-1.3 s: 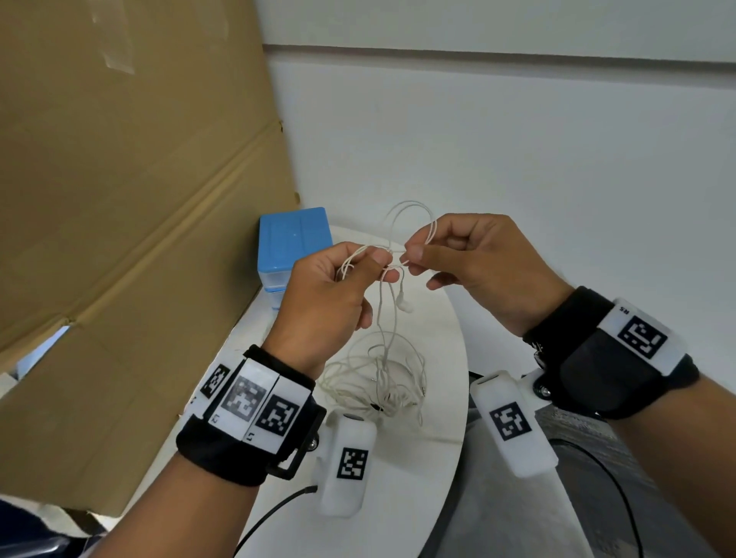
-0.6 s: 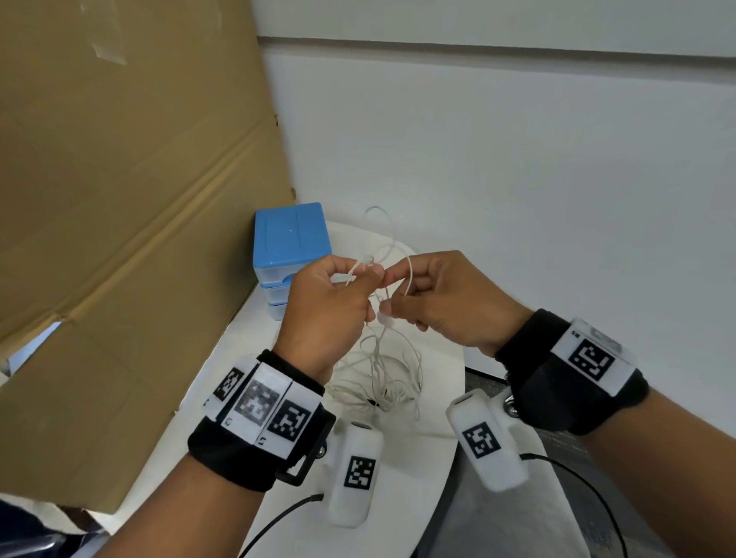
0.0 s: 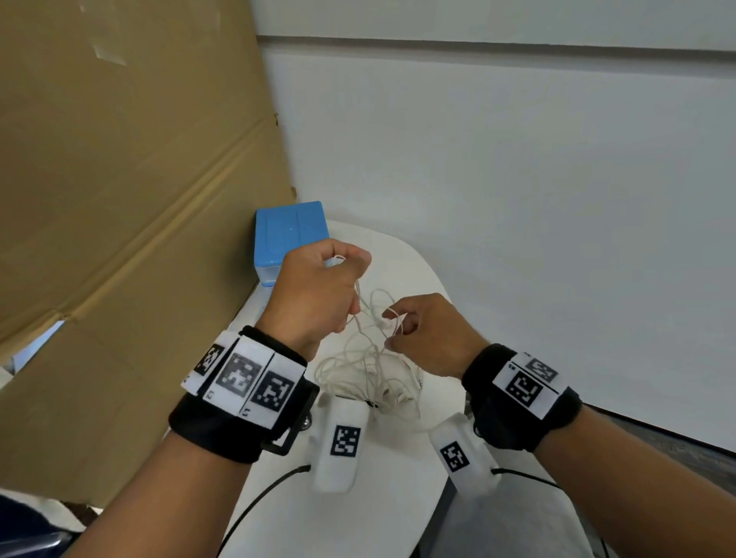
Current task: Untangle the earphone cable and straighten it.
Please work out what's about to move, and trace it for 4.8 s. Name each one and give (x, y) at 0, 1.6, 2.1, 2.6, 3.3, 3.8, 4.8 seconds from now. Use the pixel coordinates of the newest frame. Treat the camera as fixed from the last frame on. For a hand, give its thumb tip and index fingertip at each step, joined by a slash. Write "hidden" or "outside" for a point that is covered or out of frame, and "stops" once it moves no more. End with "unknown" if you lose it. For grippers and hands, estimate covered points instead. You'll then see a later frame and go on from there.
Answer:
white earphone cable: (366, 306) (348, 202) (290, 278) (282, 175) (410, 233) (412, 220) (387, 223)
tangled bundle of white cables: (368, 377) (368, 377) (398, 351) (342, 329) (388, 372) (309, 400) (309, 400)
left hand: (362, 253)/(367, 258) (308, 134)/(308, 138) (244, 179)/(247, 174) (353, 264)/(343, 238) (403, 333)/(415, 358) (328, 296)/(343, 299) (307, 288)/(312, 315)
right hand: (386, 340)/(382, 325) (382, 245)/(384, 266) (413, 258)/(414, 283) (386, 46)/(365, 88) (452, 49)/(423, 55) (481, 75)/(459, 56) (453, 189)/(441, 191)

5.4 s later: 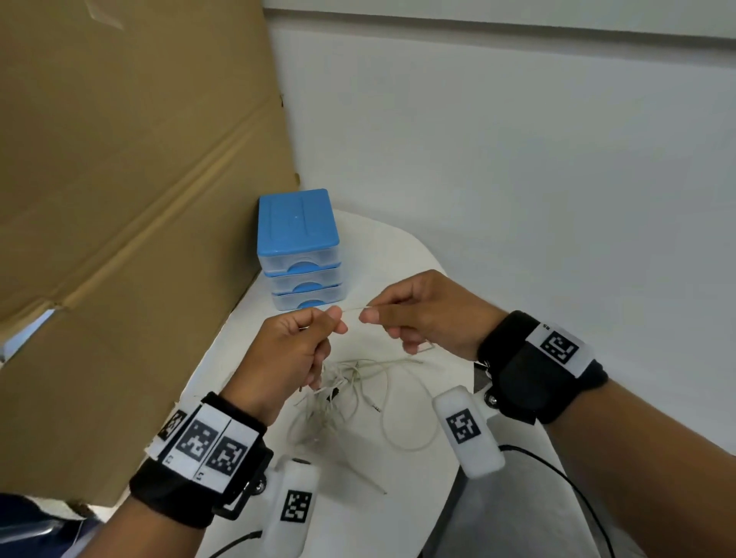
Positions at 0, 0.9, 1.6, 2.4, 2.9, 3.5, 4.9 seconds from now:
white earphone cable: (354, 311) (345, 362) (351, 336) (339, 325) (336, 321) (352, 318) (333, 314)
left hand: (337, 305)/(346, 335) (345, 328)/(359, 323) (343, 319)/(364, 303) (329, 310)/(354, 292) (327, 299)/(363, 296) (338, 310)/(376, 319) (323, 294)/(354, 296)
right hand: (365, 316)/(365, 325) (348, 372)/(347, 399) (355, 390)/(362, 411) (341, 413)/(344, 442) (362, 333)/(359, 364) (390, 238)/(385, 265) (364, 347)/(373, 377)

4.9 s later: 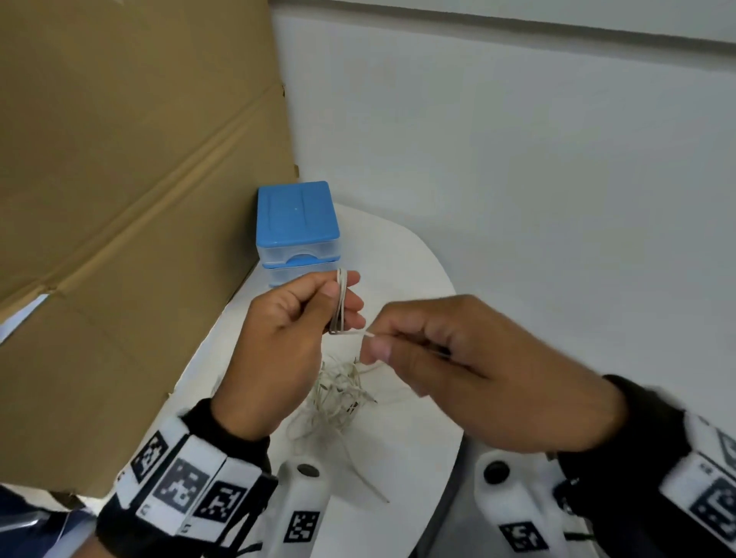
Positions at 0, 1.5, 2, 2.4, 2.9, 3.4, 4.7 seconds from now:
white earphone cable: (340, 305) (375, 337) (307, 273) (333, 281) (371, 299) (374, 321) (342, 295)
left hand: (329, 285)/(360, 288) (328, 280)/(400, 324) (220, 228)/(320, 246) (241, 246)/(330, 254) (356, 294)/(390, 286) (365, 295)/(395, 305) (360, 309)/(358, 276)
right hand: (374, 338)/(381, 369) (396, 283)/(394, 294) (372, 346)/(363, 372) (364, 377)/(393, 408) (382, 338)/(384, 364) (397, 281)/(393, 284) (358, 364)/(342, 366)

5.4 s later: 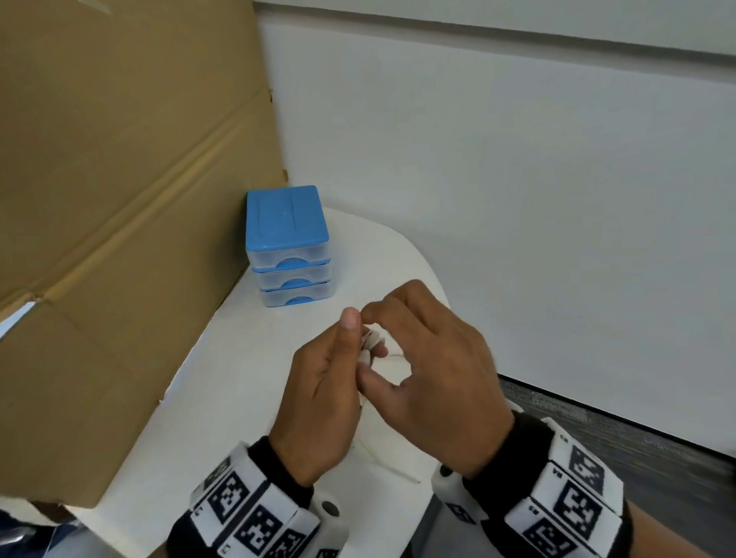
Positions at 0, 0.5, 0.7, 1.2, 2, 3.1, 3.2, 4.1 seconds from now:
white earphone cable: (370, 343) (359, 392) (356, 394) (381, 374) (393, 446) (400, 381) stops
left hand: (351, 306)/(391, 345) (348, 352)/(356, 383) (348, 354)/(358, 376) (363, 345)/(396, 358) (406, 416)/(416, 409) (407, 394)/(413, 382) (403, 381)/(412, 380) (402, 371)/(407, 357)
right hand: (355, 353)/(361, 333) (361, 400)/(355, 398) (359, 393)/(352, 396) (389, 362)/(385, 376) (398, 423)/(398, 436) (407, 366)/(409, 379) (407, 361)/(411, 375) (396, 375)/(403, 381)

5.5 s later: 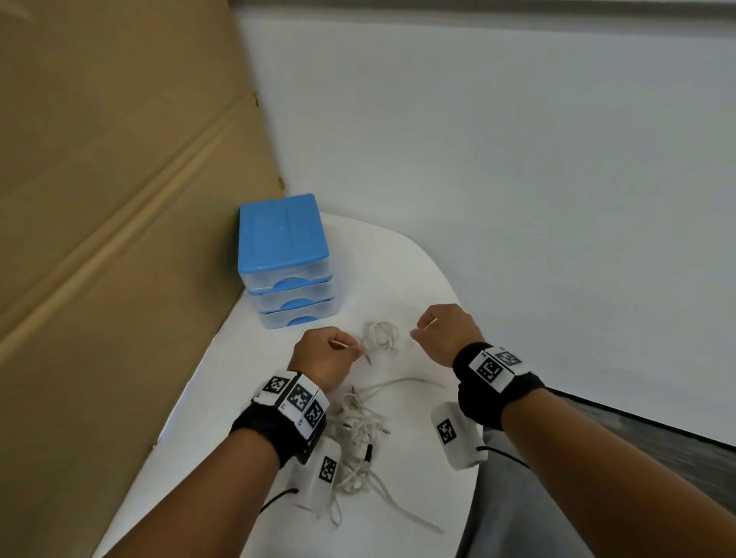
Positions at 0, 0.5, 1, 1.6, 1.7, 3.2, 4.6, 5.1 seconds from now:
white earphone cable: (381, 337) (376, 337) (375, 342) (379, 325) (378, 323) (394, 317) (383, 354) (372, 348)
left hand: (361, 344)/(357, 347) (383, 333)/(359, 330) (368, 335)/(370, 325) (377, 314)/(369, 302) (375, 310)/(368, 303) (390, 305)/(384, 301) (391, 331)/(391, 323) (369, 335)/(365, 331)
right hand: (416, 330)/(417, 329) (386, 335)/(403, 332) (395, 348)/(389, 346) (411, 320)/(404, 318) (408, 321)/(399, 309) (418, 305)/(406, 313) (381, 338)/(386, 307) (379, 346)/(383, 332)

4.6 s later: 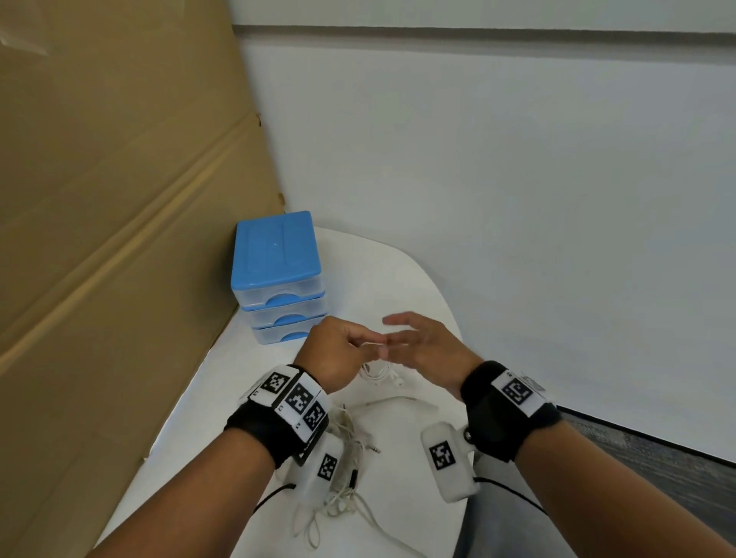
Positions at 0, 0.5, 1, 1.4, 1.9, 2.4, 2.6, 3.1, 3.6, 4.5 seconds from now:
tangled bundle of white cables: (347, 466) (347, 466) (347, 466) (341, 463) (378, 541) (346, 484) (333, 553) (347, 502) (379, 501) (384, 509)
left hand: (387, 345)/(387, 337) (366, 349)/(362, 345) (337, 413)/(354, 399) (336, 331)/(333, 341) (304, 219)/(316, 202) (346, 418)/(348, 392) (341, 448)/(344, 449) (358, 412)/(356, 419) (383, 435)/(367, 390) (386, 456)/(379, 386)
right hand: (377, 353)/(382, 322) (376, 360)/(380, 346) (392, 366)/(394, 364) (340, 399)/(348, 415) (359, 440)/(383, 456) (323, 307)/(321, 341) (352, 308)/(340, 336) (393, 475)/(403, 507) (392, 459)/(398, 460) (382, 455)/(379, 431)

